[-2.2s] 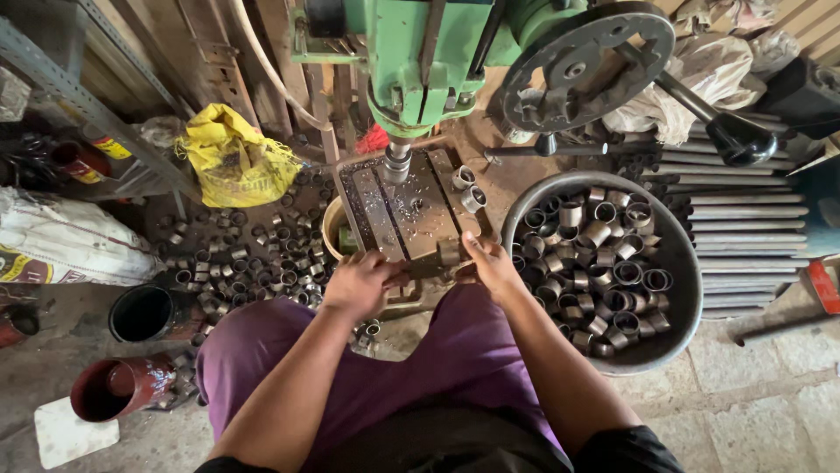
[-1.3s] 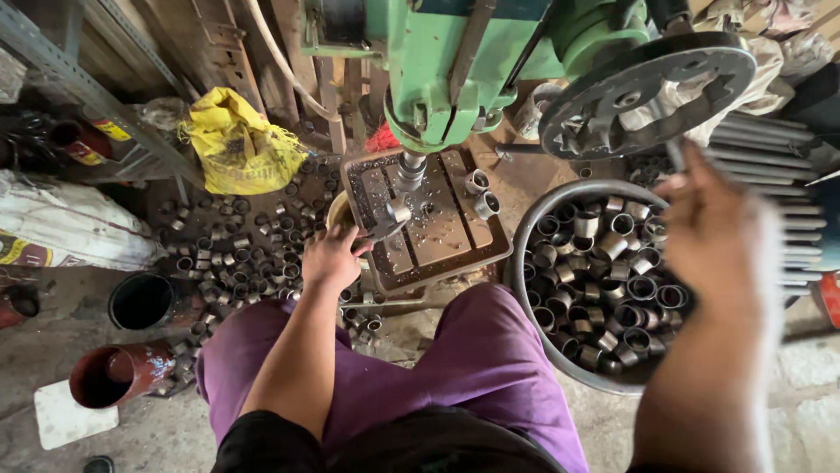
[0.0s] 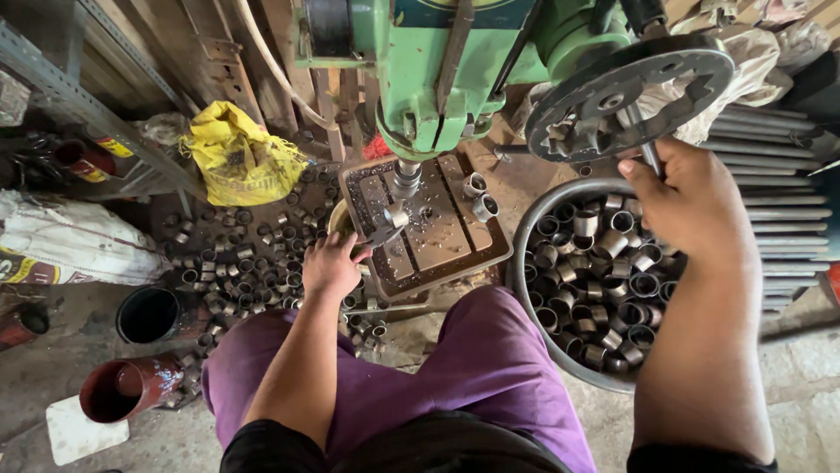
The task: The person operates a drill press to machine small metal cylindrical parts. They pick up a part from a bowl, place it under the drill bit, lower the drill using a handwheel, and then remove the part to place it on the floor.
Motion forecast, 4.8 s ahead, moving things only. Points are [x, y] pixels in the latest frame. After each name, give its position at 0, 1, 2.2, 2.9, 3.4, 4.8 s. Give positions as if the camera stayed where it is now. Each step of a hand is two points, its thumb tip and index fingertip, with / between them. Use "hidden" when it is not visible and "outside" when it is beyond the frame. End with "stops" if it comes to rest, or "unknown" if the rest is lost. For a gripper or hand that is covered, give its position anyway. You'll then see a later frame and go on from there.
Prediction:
drill press feed lever with black knobs: [650, 152] [613, 159] [600, 164] [589, 165] [626, 180] [782, 122]
right hand: [625, 172]/[623, 171] [593, 161]/[593, 154] [586, 153]/[586, 156] [601, 82]/[582, 91] outside [729, 196]/[795, 152]

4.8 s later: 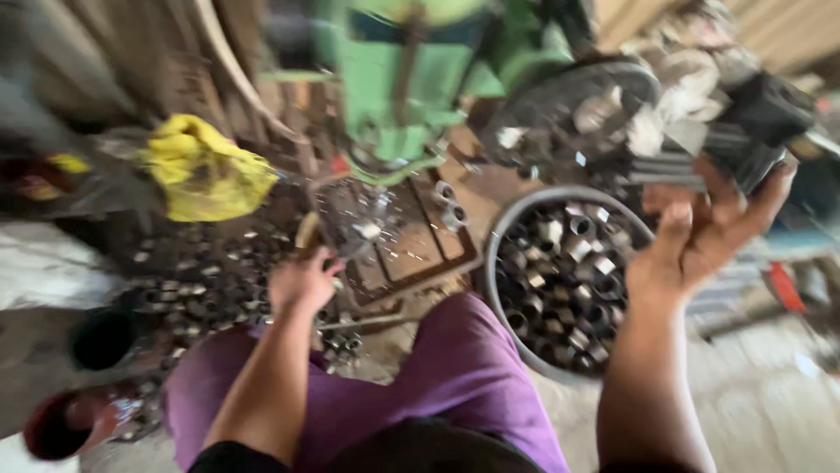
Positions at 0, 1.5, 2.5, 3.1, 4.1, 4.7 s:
dark metal pliers: [349, 250] [348, 285] [394, 314] [378, 296] [346, 259] [348, 256]
drill press feed lever with black knobs: [702, 138] [669, 137] [669, 137] [669, 137] [596, 170] [601, 170]
short steel sleeve: hidden hidden [441, 303] [402, 274] [365, 237] [369, 234]
left hand: [336, 265]/[324, 259] [318, 315]/[321, 300] [365, 347]/[393, 332] [350, 311]/[349, 302] [336, 271]/[324, 255] [339, 270]/[328, 254]
right hand: [664, 205]/[717, 164] [607, 308]/[619, 302] [459, 305]/[454, 311] [478, 287]/[472, 286] [594, 187]/[601, 159] [592, 189]/[585, 171]

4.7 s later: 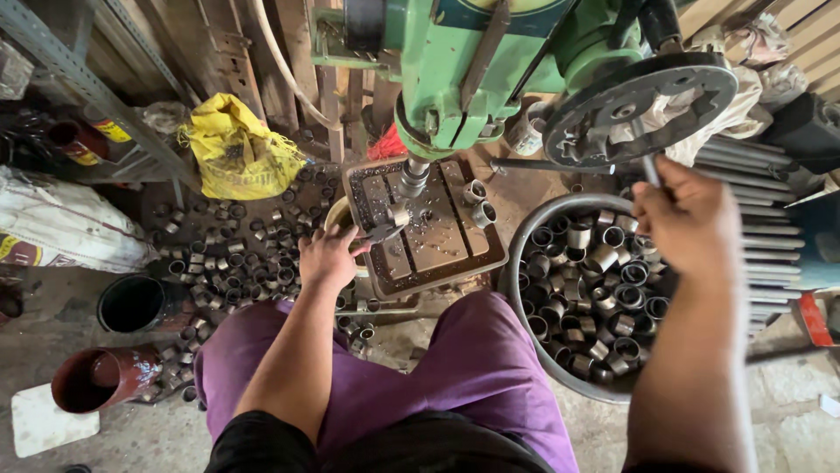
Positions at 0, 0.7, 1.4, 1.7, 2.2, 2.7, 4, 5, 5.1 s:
drill press feed lever with black knobs: [650, 168] [629, 169] [619, 164] [615, 159] [611, 159] [590, 168] [633, 171] [643, 172] [747, 175]
right hand: [637, 187]/[632, 168] [615, 182]/[617, 162] [608, 175]/[615, 157] [604, 170]/[613, 154] [599, 169]/[606, 152] [597, 136]/[584, 142] [618, 173]/[611, 170] [707, 203]/[822, 174] [720, 199]/[838, 171]

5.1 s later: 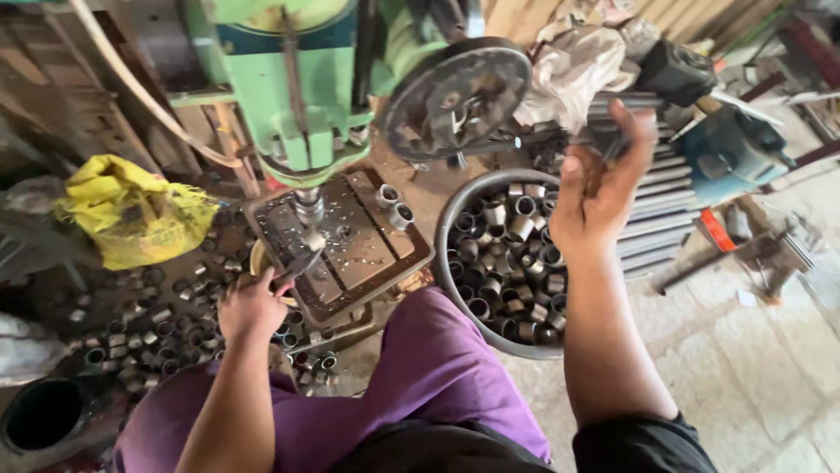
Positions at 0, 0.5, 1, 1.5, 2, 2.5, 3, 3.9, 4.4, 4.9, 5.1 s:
dark metal pliers: [297, 265] [288, 278] [207, 328] [332, 306] [352, 302] [309, 283] [305, 273] stops
drill press feed lever with black knobs: [567, 138] [551, 118] [551, 118] [551, 118] [551, 118] [551, 118] [533, 127] [499, 149] stops
short steel sleeve: hidden hidden [479, 254] [415, 255] [372, 277] [326, 257] [321, 247] stops
left hand: [288, 283]/[273, 271] [258, 317]/[259, 297] [219, 353]/[199, 336] [305, 338]/[309, 315] [321, 337]/[340, 317] [297, 302]/[278, 296] [300, 287]/[286, 274] [300, 290]/[287, 278] stops
right hand: [568, 159]/[646, 113] [509, 226]/[507, 222] [485, 235]/[484, 236] [427, 268]/[424, 252] [388, 285]/[383, 266] [432, 249]/[430, 233] [544, 138]/[544, 108] [488, 159]/[491, 170] [481, 157]/[484, 172] [481, 158]/[491, 175] [481, 157]/[491, 175]

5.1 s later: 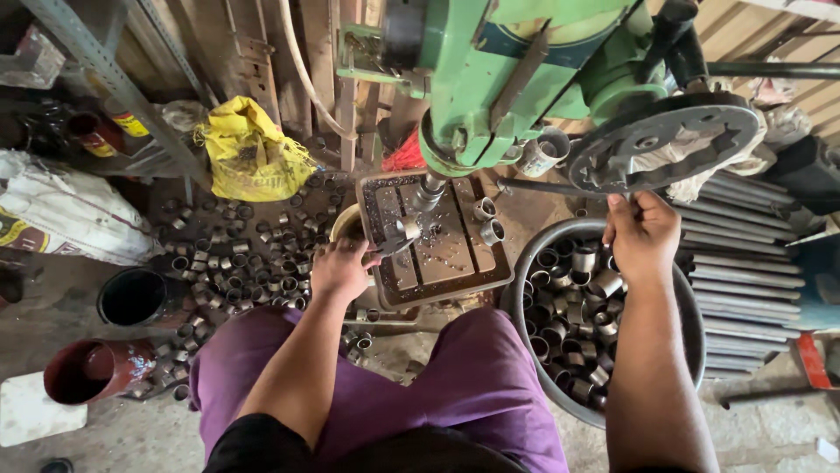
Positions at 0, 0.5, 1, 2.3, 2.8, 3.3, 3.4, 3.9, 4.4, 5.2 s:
dark metal pliers: [390, 247] [390, 246] [387, 246] [387, 248] [388, 247] [388, 235] [385, 237] [285, 256] [282, 249] [419, 299]
drill press feed lever with black knobs: [627, 197] [622, 196] [602, 202] [646, 203] [628, 196] [661, 198] [773, 205] [748, 173] stops
short steel sleeve: [409, 229] [410, 228] [407, 228] [408, 230] [408, 230] [409, 217] [406, 219] [308, 244] hidden hidden
short steel sleeve: hidden hidden hidden hidden hidden hidden hidden hidden [553, 314] [480, 311]
left hand: [379, 259]/[367, 247] [379, 261]/[365, 245] [377, 263]/[363, 248] [373, 262]/[362, 247] [375, 259]/[362, 249] [370, 251]/[360, 237] [365, 253]/[355, 241] [283, 276]/[265, 255] [284, 280]/[271, 265] [380, 323]/[399, 303]
right hand: [612, 196]/[615, 218] [615, 191]/[608, 208] [657, 141]/[628, 133] [633, 209]/[637, 220] [634, 200]/[637, 194] [763, 243]/outside [749, 264]/outside [551, 355]/[543, 343] [566, 317]/[563, 313] [483, 306]/[471, 264]

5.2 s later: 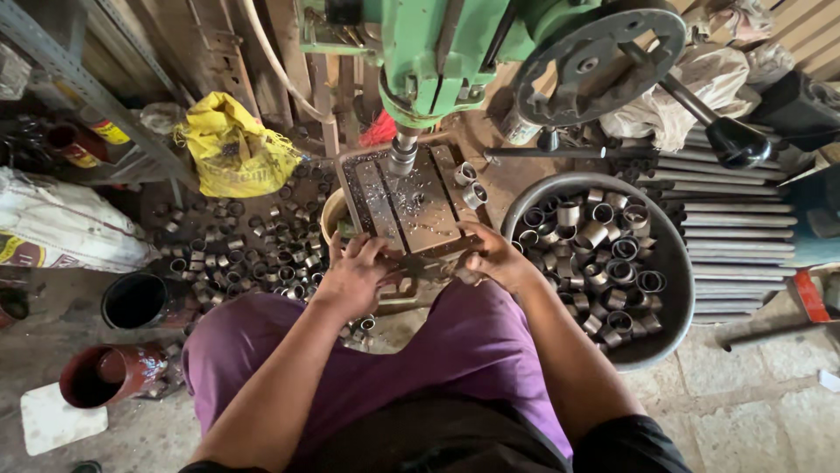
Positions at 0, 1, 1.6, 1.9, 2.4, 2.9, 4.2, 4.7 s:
dark metal pliers: [409, 263] [375, 223] stops
drill press feed lever with black knobs: [688, 100] [688, 100] [621, 137] [643, 125] [600, 141] [595, 143] [590, 143] [575, 160]
short steel sleeve: [469, 269] [395, 204] stops
left hand: [373, 289]/[391, 269] [366, 235]/[353, 229] stops
right hand: [470, 262]/[457, 227] [647, 172]/[661, 151] [603, 155]/[600, 153] [637, 140]/[631, 145] [587, 149]/[585, 156] [583, 148]/[584, 170] [578, 141]/[575, 159] [590, 119]/[577, 129]

